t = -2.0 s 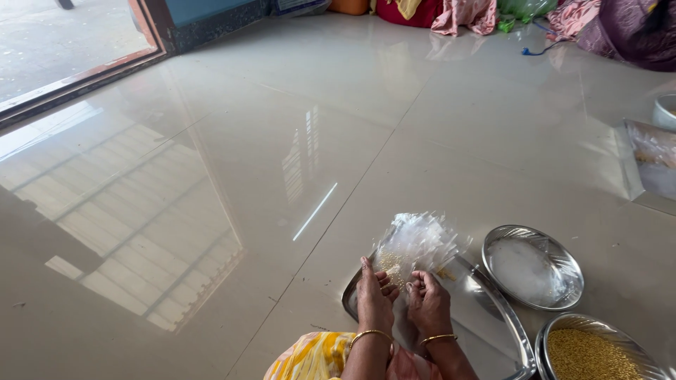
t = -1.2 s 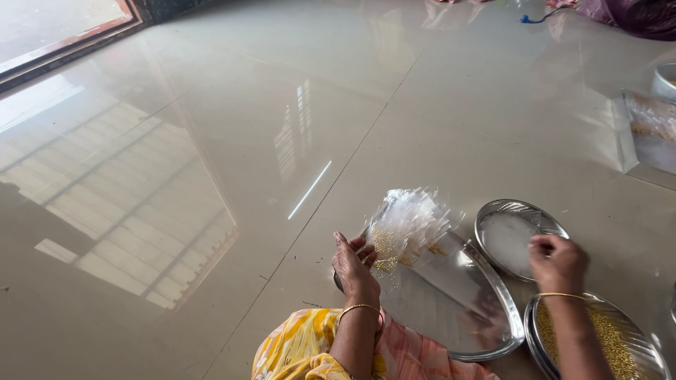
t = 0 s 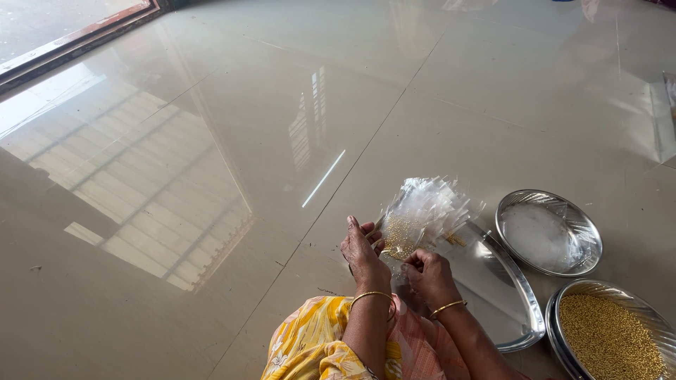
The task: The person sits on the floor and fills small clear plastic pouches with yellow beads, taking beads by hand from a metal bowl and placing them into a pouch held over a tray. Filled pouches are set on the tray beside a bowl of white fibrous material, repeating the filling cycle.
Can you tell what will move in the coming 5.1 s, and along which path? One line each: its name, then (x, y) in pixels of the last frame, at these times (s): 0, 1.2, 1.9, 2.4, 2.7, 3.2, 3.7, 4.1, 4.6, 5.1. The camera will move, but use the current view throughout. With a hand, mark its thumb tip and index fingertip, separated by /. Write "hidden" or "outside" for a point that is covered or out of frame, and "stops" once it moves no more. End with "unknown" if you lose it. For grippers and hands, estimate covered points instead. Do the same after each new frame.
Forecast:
steel bowl of empty clear pouches: (548, 232) (548, 232) (548, 232) (548, 232) (548, 232) (548, 232) (548, 232) (514, 227) (469, 159) (387, 149)
steel bowl of yellow beads: (613, 335) (613, 335) (613, 335) (613, 335) (623, 355) (603, 337) (608, 340) (563, 320) (593, 245) (593, 245)
bunch of bead-filled pouches: (421, 216) (433, 210) (434, 208) (440, 212) (457, 236) (475, 246) stops
small clear plastic pouch: hidden (485, 241) (478, 235) (505, 251) (505, 251) (505, 251) (505, 251) (505, 251) (505, 251) hidden
left hand: (347, 220)/(370, 227) (390, 218)/(399, 237) (397, 221)/(400, 240) (397, 221)/(399, 237) (401, 228)/(391, 236) (355, 236)/(324, 239) (494, 285)/(491, 259) (494, 267)/(502, 267) (454, 180)/(457, 185) (378, 176)/(376, 176)
right hand: (403, 266)/(406, 265) (496, 234)/(500, 226) (490, 231)/(487, 222) (544, 238)/(544, 233) (662, 344)/(668, 331) (648, 353)/(662, 350) (654, 348)/(665, 338) (612, 338)/(623, 337) (560, 288)/(565, 306) (530, 320)/(536, 314)

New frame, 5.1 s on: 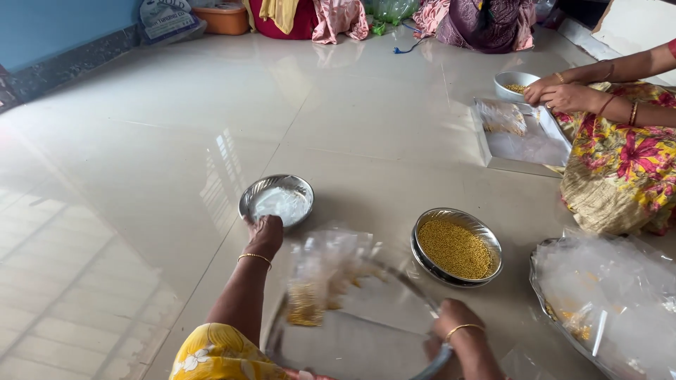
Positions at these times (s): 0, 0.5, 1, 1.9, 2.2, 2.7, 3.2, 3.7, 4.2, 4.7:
steel tray: (354, 320) (403, 331) (416, 320) (446, 316) (453, 320) (474, 332) (487, 338) (489, 328) stops
steel bowl of empty clear pouches: (277, 203) (251, 232) (251, 232) (251, 232) (251, 232) (251, 232) (251, 232) (251, 232) (248, 273) (262, 308)
steel bowl of yellow beads: (456, 247) (460, 244) (412, 201) (316, 269) (336, 282) (347, 282) (362, 292) (364, 299) stops
left hand: (278, 229)/(277, 229) (452, 287)/(446, 264) (395, 224)/(397, 225) (301, 318)/(308, 317) (325, 328)/(332, 326) (341, 327)/(350, 328) (365, 338)/(365, 328) (283, 278)/(272, 250) (265, 304)/(272, 298) (279, 316)/(262, 297)
right hand: (436, 328)/(441, 321) (478, 321)/(479, 318) (471, 322)/(475, 314) (523, 302)/(531, 304) (513, 306)/(526, 297) outside/(445, 375) (439, 375)/(453, 365) (429, 331)/(430, 331) (409, 336)/(414, 334) (416, 351)/(419, 348)

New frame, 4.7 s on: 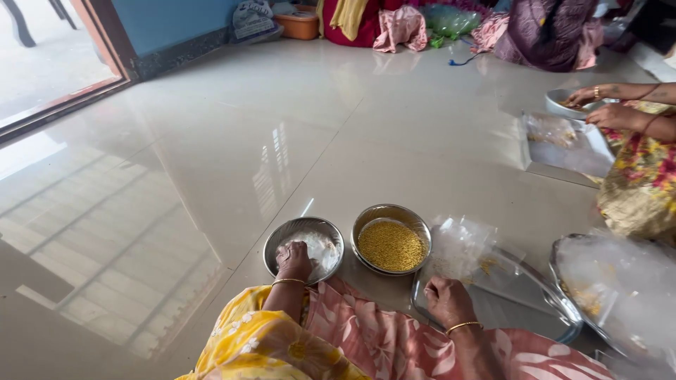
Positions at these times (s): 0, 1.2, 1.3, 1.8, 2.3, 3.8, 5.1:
small clear plastic pouch: hidden hidden hidden (320, 241) (387, 294) (404, 302) (394, 301)
left hand: (316, 261)/(304, 245) (297, 238)/(296, 240) (297, 238)/(296, 237) (327, 249)/(322, 252) (371, 276)/(371, 284) (395, 298)/(396, 307) (384, 292)/(388, 296)
right hand: (425, 289)/(428, 287) (428, 298)/(428, 295) (428, 299)/(428, 296) (428, 300)/(429, 297) (412, 302)/(404, 297) (422, 292)/(421, 305) (407, 294)/(408, 311)

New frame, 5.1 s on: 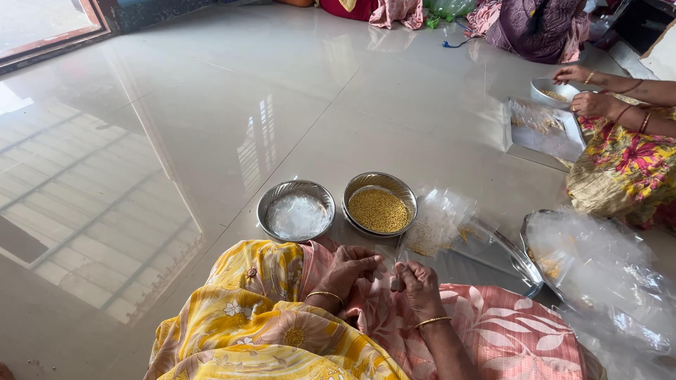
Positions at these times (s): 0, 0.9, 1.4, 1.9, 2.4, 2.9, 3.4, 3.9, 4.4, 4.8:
small clear plastic pouch: (386, 268) (385, 273) (389, 272) (386, 276) (387, 273) (380, 280) (377, 280) (377, 286) (308, 199) hidden
left hand: (378, 258)/(381, 263) (383, 255)/(380, 270) (377, 266)/(380, 269) (383, 269)/(378, 274) (376, 262)/(379, 270) (375, 262)/(376, 264) (376, 265)/(379, 268) (379, 266)/(376, 273) (304, 199)/(300, 192) (335, 224)/(319, 192)
right hand: (398, 263)/(397, 279) (390, 274)/(388, 280) (400, 264)/(401, 283) (391, 272)/(390, 278) (399, 265)/(398, 284) (391, 274)/(391, 280) (386, 275)/(391, 290) (385, 279)/(383, 283) (405, 267)/(398, 276) (394, 285)/(393, 291)

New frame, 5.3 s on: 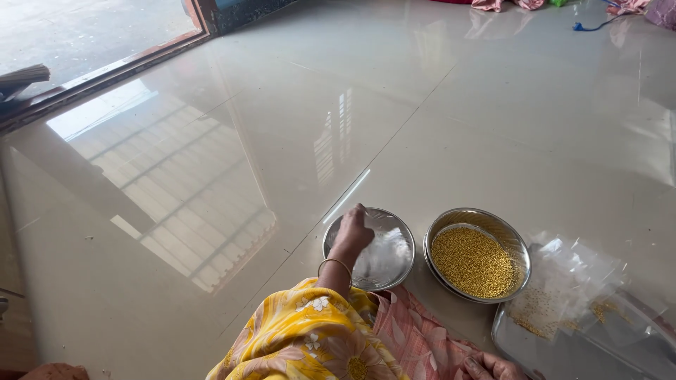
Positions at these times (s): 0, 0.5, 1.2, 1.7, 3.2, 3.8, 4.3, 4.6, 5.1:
small clear plastic pouch: hidden hidden hidden (372, 237) (476, 332) (457, 342) (468, 330) (468, 332) (467, 339)
left hand: (365, 230)/(361, 207) (367, 230)/(368, 203) (367, 250)/(367, 241) (360, 247)/(360, 241) (467, 323)/(454, 344) (456, 315)/(449, 325) (459, 308)/(459, 313) (457, 321)/(453, 327) (474, 330)/(458, 333)
right hand: (469, 359)/(467, 363) (462, 360)/(461, 365) (462, 360)/(460, 367) (464, 358)/(460, 366) (476, 335)/(473, 344) (474, 339)/(465, 347) (481, 330)/(479, 349) (488, 329)/(480, 341) (472, 341)/(471, 342)

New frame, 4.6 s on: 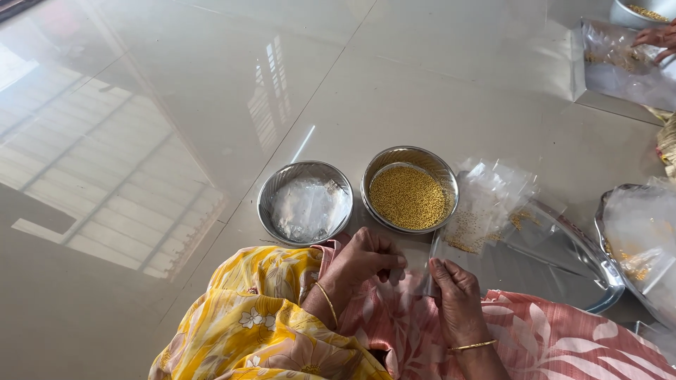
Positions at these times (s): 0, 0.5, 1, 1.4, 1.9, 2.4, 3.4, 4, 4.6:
small clear plastic pouch: (416, 268) (416, 275) (415, 268) (410, 271) (400, 272) (412, 275) (421, 249) (344, 193) (313, 189)
left hand: (405, 260)/(401, 267) (420, 266)/(407, 272) (404, 242)/(402, 262) (408, 259)/(407, 266) (399, 260)/(398, 264) (405, 262)/(408, 264) (374, 222)/(360, 228) (226, 158)/(241, 166) (223, 154)/(239, 159)
right hand: (434, 262)/(428, 274) (421, 275)/(420, 277) (431, 262)/(424, 280) (424, 261)/(415, 276) (407, 285)/(406, 287) (421, 265)/(425, 286) (435, 258)/(433, 256) (339, 193)/(343, 182) (308, 191)/(312, 174)

